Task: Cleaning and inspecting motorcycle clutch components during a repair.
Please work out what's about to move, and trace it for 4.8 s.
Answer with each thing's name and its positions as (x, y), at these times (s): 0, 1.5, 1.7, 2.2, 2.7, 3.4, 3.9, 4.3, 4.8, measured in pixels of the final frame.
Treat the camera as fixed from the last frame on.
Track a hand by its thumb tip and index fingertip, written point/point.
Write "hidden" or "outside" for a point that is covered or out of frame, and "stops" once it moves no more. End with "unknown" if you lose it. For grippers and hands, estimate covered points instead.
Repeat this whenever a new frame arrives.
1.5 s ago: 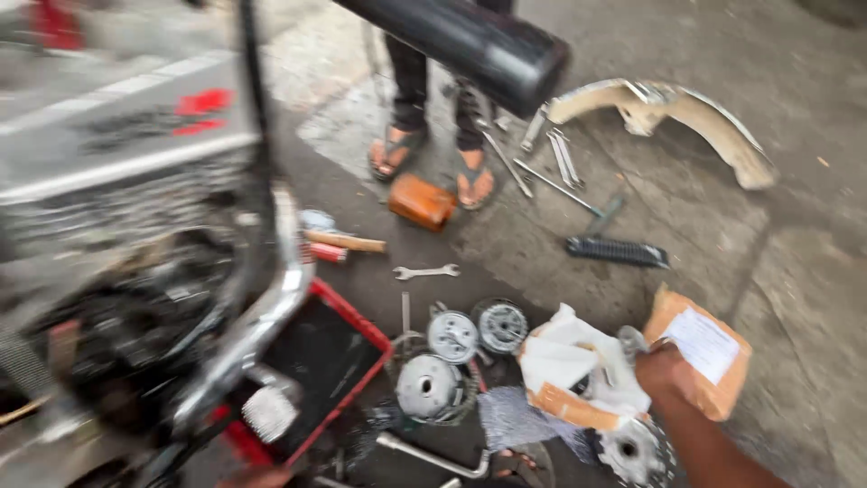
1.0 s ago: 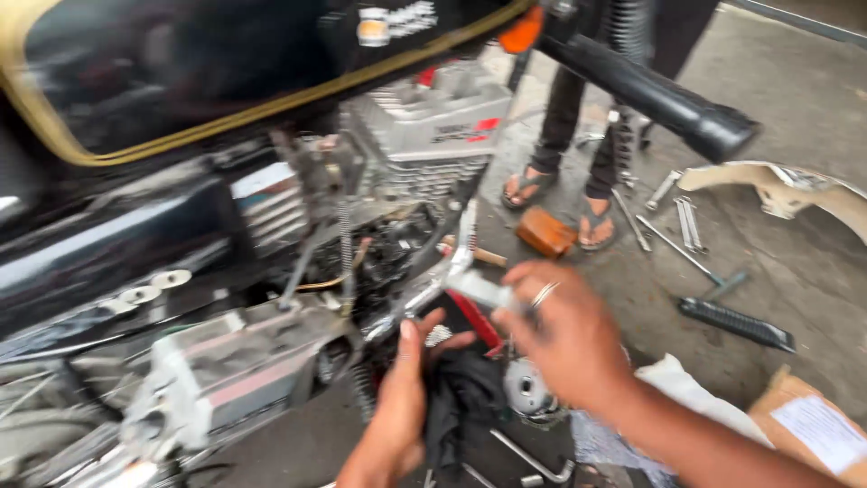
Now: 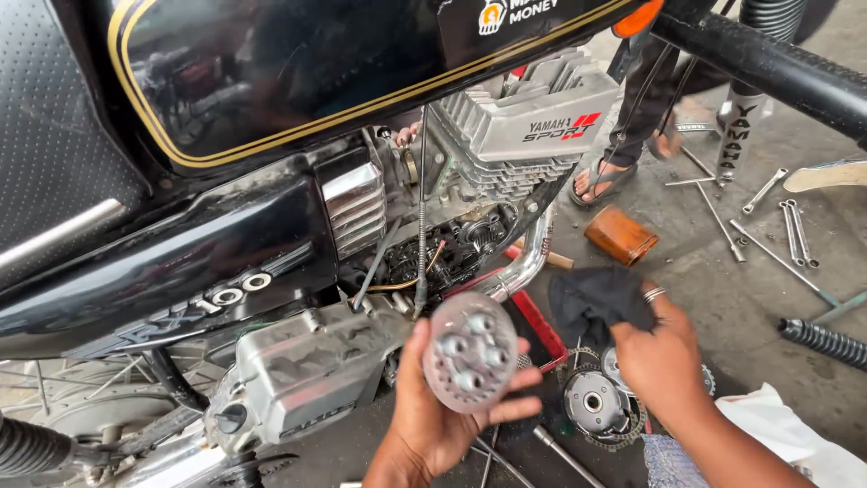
round silver clutch pressure plate: (470, 352) (487, 408) (484, 395) (490, 391) (461, 366) (478, 348) (495, 363) (476, 348) (457, 337)
black cleaning rag: (596, 301) (472, 335) (500, 329) (521, 336) (505, 372) (513, 308) (512, 312) (514, 316) (498, 362)
left hand: (418, 319)/(502, 318) (447, 356)/(512, 373) (441, 348)/(509, 353) (469, 349)/(489, 353) (405, 340)/(440, 333) (445, 318)/(464, 335) (462, 328)/(478, 348) (440, 316)/(460, 329) (407, 323)/(440, 349)
right hand: (614, 321)/(618, 284) (480, 368)/(474, 327) (503, 342)/(491, 332) (526, 344)/(508, 331) (505, 357)/(503, 373) (497, 305)/(496, 333) (514, 313)/(504, 313) (505, 308)/(507, 326) (505, 344)/(488, 336)

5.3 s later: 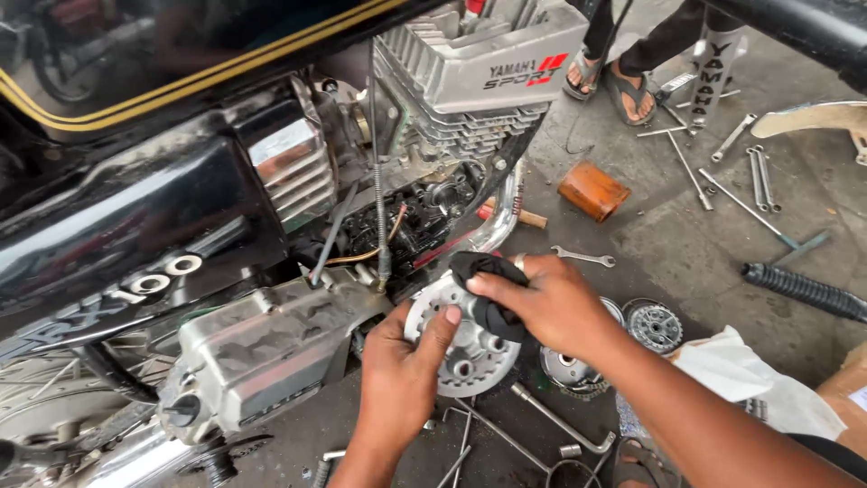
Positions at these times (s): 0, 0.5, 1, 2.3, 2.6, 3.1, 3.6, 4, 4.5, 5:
round silver clutch pressure plate: (462, 336) (417, 298) (420, 310) (431, 304) (430, 326) (449, 341) (461, 354) (451, 318) (412, 354) (466, 334)
black cleaning rag: (492, 290) (439, 384) (443, 291) (454, 371) (422, 330) (470, 282) (445, 294) (473, 338) (501, 343) (515, 337)
left hand: (452, 312)/(456, 309) (379, 288)/(396, 280) (357, 292)/(398, 289) (384, 302)/(410, 307) (378, 303)/(417, 300) (402, 307)/(436, 320) (404, 307)/(431, 319) (389, 299)/(403, 291) (377, 317)/(389, 322) (419, 327)/(425, 319)
right hand: (478, 283)/(493, 302) (443, 393)/(443, 376) (479, 311)/(441, 274) (480, 350)/(463, 353) (448, 348)/(428, 305) (470, 292)/(465, 279) (466, 307)/(463, 292) (488, 345)/(475, 339) (486, 325)/(473, 327) (523, 320)/(509, 311)

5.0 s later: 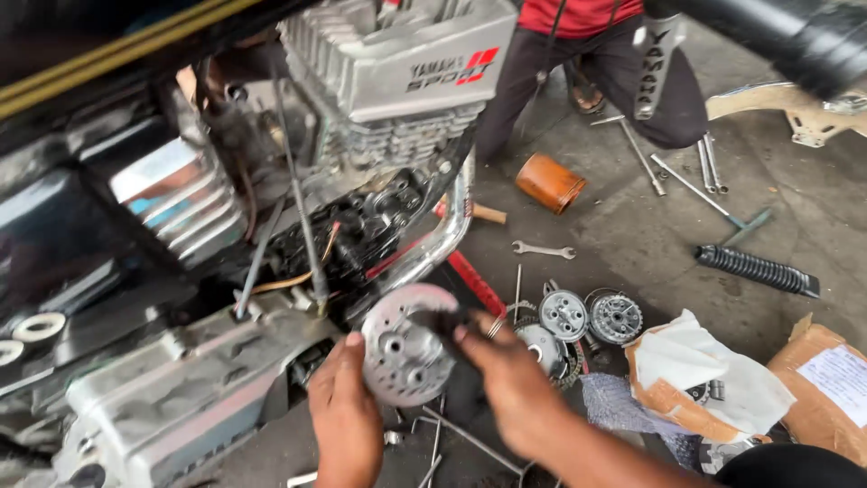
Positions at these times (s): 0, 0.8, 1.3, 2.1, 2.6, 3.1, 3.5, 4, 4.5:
round silver clutch pressure plate: (412, 344) (413, 310) (410, 337) (725, 323) (745, 400) (724, 386) stops
black cleaning rag: (457, 347) (448, 351) (453, 367) (790, 361) (780, 433) (866, 347) (487, 276) (407, 392) (393, 409)
left hand: (350, 347)/(360, 335) (367, 335)/(399, 341) (360, 341)/(394, 351) (411, 408)/(402, 393) unknown
right hand: (462, 330)/(451, 318) (460, 322)/(446, 309) (471, 343)/(447, 347) (796, 326)/(778, 320) (799, 418)/(802, 429) outside (526, 309)/(530, 267) (425, 413)/(379, 372) (413, 433)/(401, 376)

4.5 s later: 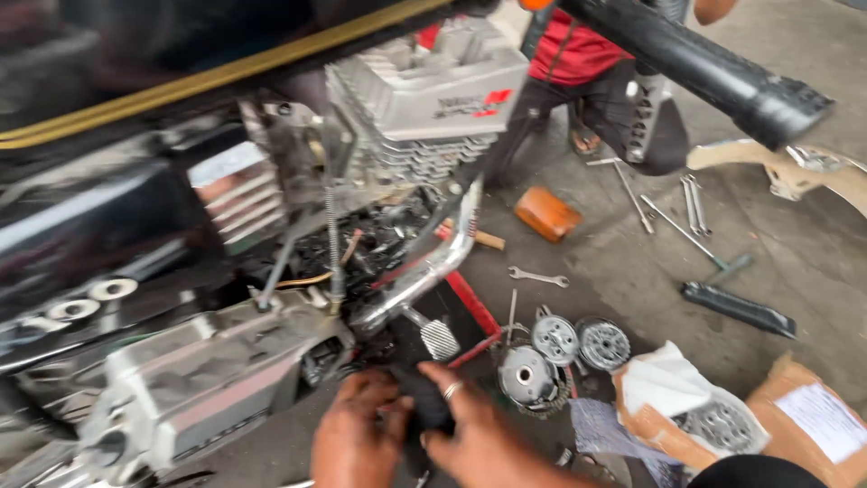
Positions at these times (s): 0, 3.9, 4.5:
black cleaning rag: (417, 409) hidden (492, 447)
left hand: (405, 405)/(399, 388) (398, 388)/(393, 364) (406, 398)/(397, 377)

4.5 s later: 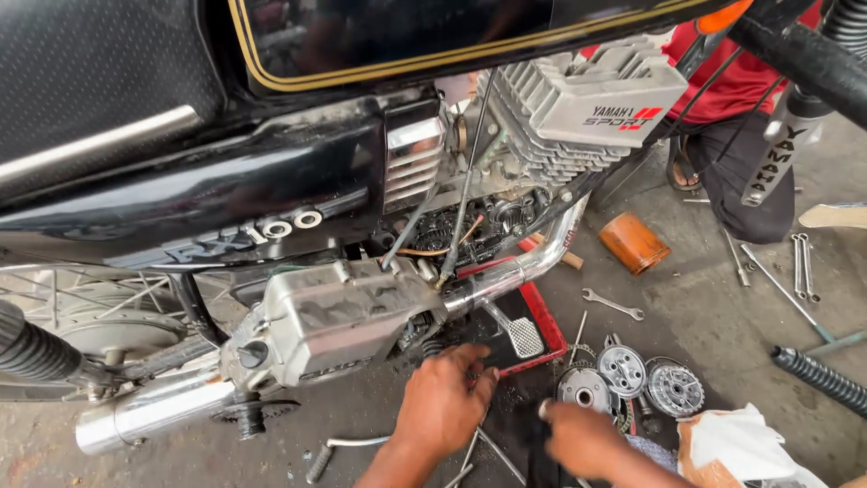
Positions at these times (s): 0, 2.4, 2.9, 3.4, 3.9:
black cleaning rag: (539, 445) (522, 397) (529, 338) (536, 276) (544, 208)
left hand: (490, 373)/(481, 353) (506, 418)/(499, 393) (506, 400)/(498, 388) (490, 377)/(490, 367) (492, 352)/(483, 342)
right hand: (554, 449)/(550, 424) (529, 427)/(527, 396) unknown

